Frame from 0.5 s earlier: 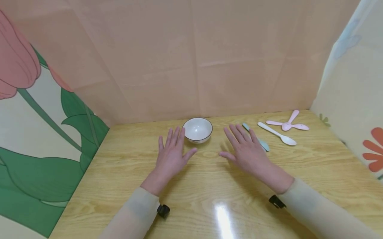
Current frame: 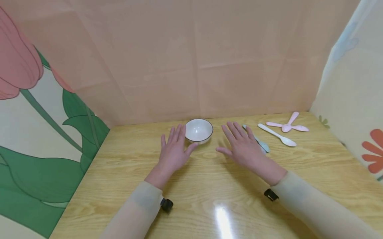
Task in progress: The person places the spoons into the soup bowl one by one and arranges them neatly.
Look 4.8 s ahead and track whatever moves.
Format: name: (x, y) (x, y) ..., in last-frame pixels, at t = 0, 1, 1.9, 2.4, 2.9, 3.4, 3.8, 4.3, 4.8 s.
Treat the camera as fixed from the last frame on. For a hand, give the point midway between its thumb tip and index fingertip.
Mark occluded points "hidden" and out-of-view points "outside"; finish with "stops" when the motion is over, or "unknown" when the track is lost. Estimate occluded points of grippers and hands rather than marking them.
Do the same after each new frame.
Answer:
white soup bowl with dark rim: (199, 131) (199, 131) (198, 131) (200, 134) (203, 137) (206, 141) (208, 143) stops
left hand: (198, 134) (196, 128) (197, 129) (199, 132) (202, 135) (205, 139) (206, 141) (210, 140) (211, 142)
right hand: (228, 137) (218, 136) (216, 137) (218, 140) (223, 144) (227, 148) (229, 151) (239, 144) (248, 136)

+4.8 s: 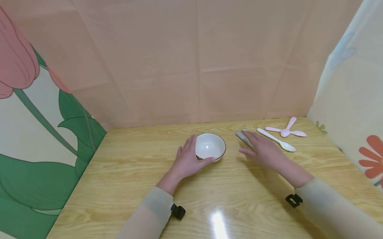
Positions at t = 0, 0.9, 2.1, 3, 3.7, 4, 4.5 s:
lavender-blue plastic spoon: (246, 141) (246, 141) (249, 147) (247, 148) (242, 143) (237, 140) (226, 134)
right hand: (249, 140) (251, 137) (252, 141) (254, 141) (246, 134) (242, 130) (234, 124)

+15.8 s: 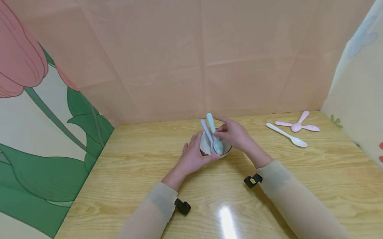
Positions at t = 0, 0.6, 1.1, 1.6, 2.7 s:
right hand: (221, 125) (220, 128) (220, 130) (221, 130) (248, 119)

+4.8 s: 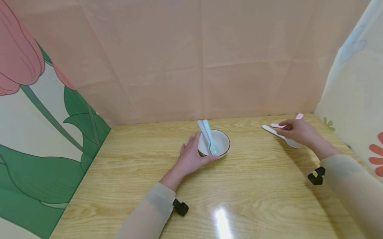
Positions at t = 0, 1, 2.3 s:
right hand: (286, 128) (283, 132) (278, 126)

